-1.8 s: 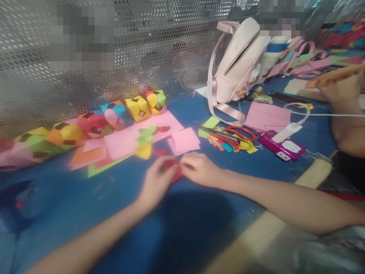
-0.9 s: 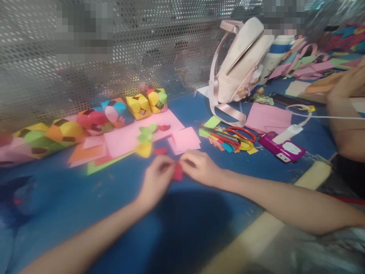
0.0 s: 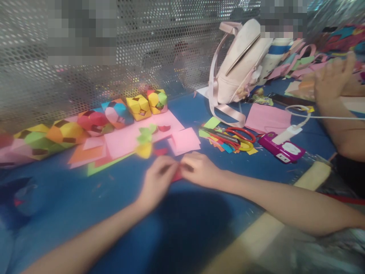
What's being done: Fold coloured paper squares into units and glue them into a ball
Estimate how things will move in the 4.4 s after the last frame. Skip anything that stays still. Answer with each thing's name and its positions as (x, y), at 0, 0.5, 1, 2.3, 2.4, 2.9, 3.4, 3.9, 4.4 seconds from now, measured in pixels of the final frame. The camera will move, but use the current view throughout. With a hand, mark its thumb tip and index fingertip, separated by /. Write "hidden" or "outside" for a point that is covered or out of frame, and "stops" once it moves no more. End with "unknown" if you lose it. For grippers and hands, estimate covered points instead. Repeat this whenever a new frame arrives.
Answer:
red folded paper assembly: (177, 174) (177, 173) (177, 172) (182, 166) (182, 164) (181, 157) (180, 167) (175, 168) (179, 167)
red folded paper unit: (160, 151) (160, 151) (160, 151) (162, 151) (164, 151) (174, 164) (171, 165) (168, 165) (171, 164)
left hand: (176, 165)/(178, 168) (174, 164)/(176, 166) (174, 169)/(174, 167) (160, 159)/(165, 156) (160, 159)/(165, 156) (172, 167)/(171, 168) (170, 166)/(166, 156) (167, 166)/(171, 162) (174, 167)/(177, 161)
right hand: (183, 167)/(186, 172) (183, 165)/(186, 171) (182, 166)/(184, 171) (187, 160)/(190, 164) (188, 157)/(190, 162) (185, 155)/(190, 157) (180, 165)/(185, 165) (179, 170)/(184, 172) (185, 163)/(185, 168)

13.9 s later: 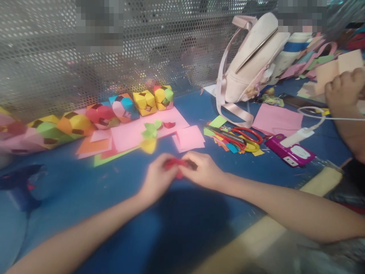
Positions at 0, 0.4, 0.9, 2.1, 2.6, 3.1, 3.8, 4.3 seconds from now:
yellow folded paper unit: (149, 145) (149, 145) (149, 145) (149, 145) (156, 150) (163, 154) (166, 154) (166, 154)
left hand: (176, 167)/(178, 165) (177, 164)/(179, 164) (176, 165)/(176, 165) (176, 162)/(178, 166) (150, 143)/(151, 141) (160, 150)/(161, 150) (153, 141)/(152, 140) (170, 168)/(168, 162)

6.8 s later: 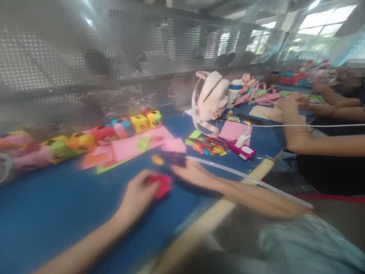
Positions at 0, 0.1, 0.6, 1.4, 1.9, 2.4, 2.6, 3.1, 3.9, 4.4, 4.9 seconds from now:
red folded paper assembly: (160, 186) (165, 172) (171, 170) (172, 171) (172, 170) (172, 171) (172, 171) (172, 171) (172, 171) (172, 171) (174, 175)
blue hot glue gun: (173, 159) (189, 155) (191, 165) (190, 171) (189, 169) (190, 169) (190, 169) (188, 169) (188, 168) (194, 155) (191, 161)
left hand: (159, 183)/(160, 183) (162, 171)/(163, 169) (169, 169)/(171, 167) (170, 171)/(172, 170) (169, 171)/(172, 170) (170, 171)/(173, 170) (170, 171)/(172, 168) (170, 170)/(173, 169) (171, 171)/(173, 169) (171, 170)/(172, 167) (173, 174)/(174, 172)
right hand: (173, 166)/(169, 166) (186, 163)/(182, 165) (189, 171)/(192, 172) (191, 175)/(191, 175) (192, 174)/(192, 175) (191, 173)/(193, 175) (191, 175)/(193, 176) (190, 174)/(193, 176) (190, 174)/(192, 175) (192, 160)/(190, 163) (189, 166)/(190, 164)

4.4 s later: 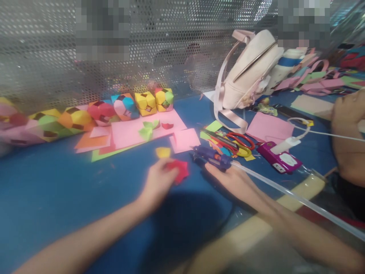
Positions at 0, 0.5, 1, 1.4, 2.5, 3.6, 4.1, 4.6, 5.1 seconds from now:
red folded paper assembly: (179, 171) (181, 178) (186, 184) (181, 186) (173, 197) stops
blue hot glue gun: (212, 158) (206, 163) (206, 167) stops
left hand: (178, 171)/(179, 167) (180, 176)/(181, 173) (184, 183)/(185, 181) (177, 182)/(178, 178) (170, 187)/(170, 193) (168, 193)/(168, 189) (171, 192)/(169, 190) (172, 190)/(173, 191) (172, 192)/(172, 190)
right hand: (208, 164)/(204, 166) (202, 169)/(202, 164) (205, 202)/(201, 191) (182, 179)/(181, 179) (179, 188)/(174, 191) (180, 187)/(176, 192) (180, 186)/(177, 191) (177, 186)/(177, 193) (179, 185)/(177, 189)

